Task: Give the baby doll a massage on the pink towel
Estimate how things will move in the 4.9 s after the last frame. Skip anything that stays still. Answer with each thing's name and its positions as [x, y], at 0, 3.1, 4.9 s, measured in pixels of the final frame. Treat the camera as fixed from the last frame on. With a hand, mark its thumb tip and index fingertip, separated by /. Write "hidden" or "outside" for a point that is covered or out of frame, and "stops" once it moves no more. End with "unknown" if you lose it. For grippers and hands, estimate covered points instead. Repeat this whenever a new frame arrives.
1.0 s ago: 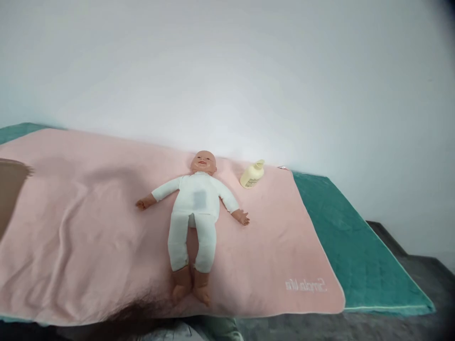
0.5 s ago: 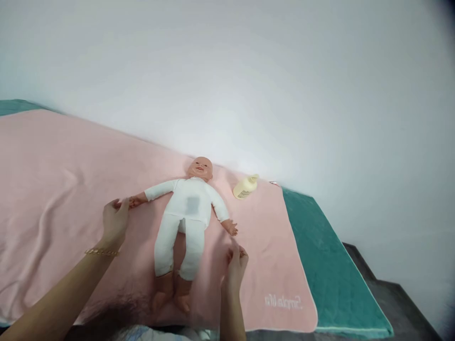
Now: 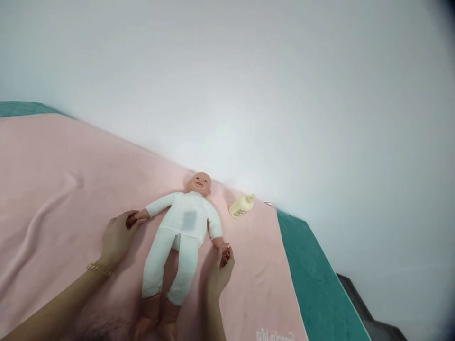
left hand: [142, 218]/[139, 213] [144, 209]/[133, 199] [152, 223]/[148, 218]

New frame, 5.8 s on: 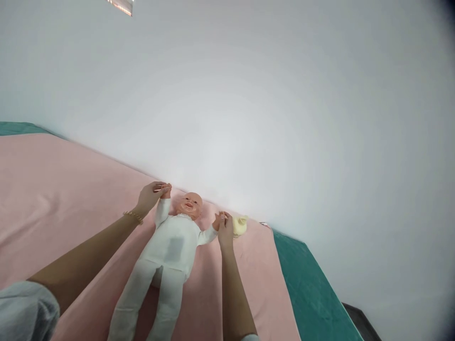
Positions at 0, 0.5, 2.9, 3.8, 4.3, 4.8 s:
left hand: [170, 187]/[166, 185] [173, 190]/[171, 189] [167, 190]/[166, 190] [112, 241]/[110, 238] [115, 228]/[112, 225] [109, 228]/[114, 222]

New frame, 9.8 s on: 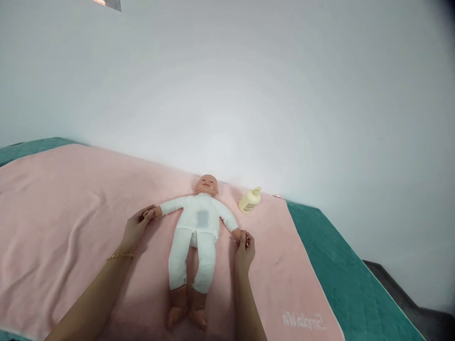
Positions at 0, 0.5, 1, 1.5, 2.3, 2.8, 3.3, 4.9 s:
left hand: [154, 210]/[155, 207] [157, 214]/[156, 208] [157, 212]/[158, 209] [156, 213]/[155, 206] [156, 213]/[155, 208] [148, 209]/[152, 207] [146, 209]/[149, 208] [175, 312]/[172, 302]

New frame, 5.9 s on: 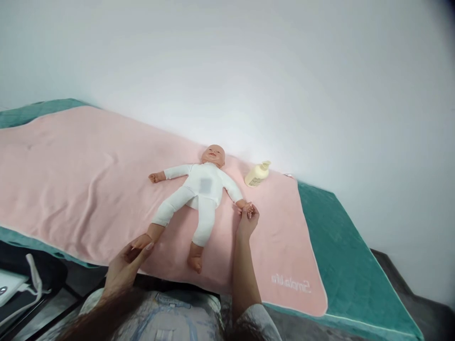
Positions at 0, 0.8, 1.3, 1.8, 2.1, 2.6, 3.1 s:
left hand: [151, 241]/[150, 237] [178, 203]/[174, 189] [184, 197]/[182, 187] [161, 242]/[160, 224] [157, 256]/[160, 238] [156, 257]/[164, 248] [170, 225]/[168, 205]
right hand: [245, 206]/[252, 205] [215, 194]/[214, 186] [211, 194]/[209, 188] [247, 200]/[252, 198] [247, 208]/[247, 208] [247, 209]/[249, 206] [236, 195]/[240, 188]

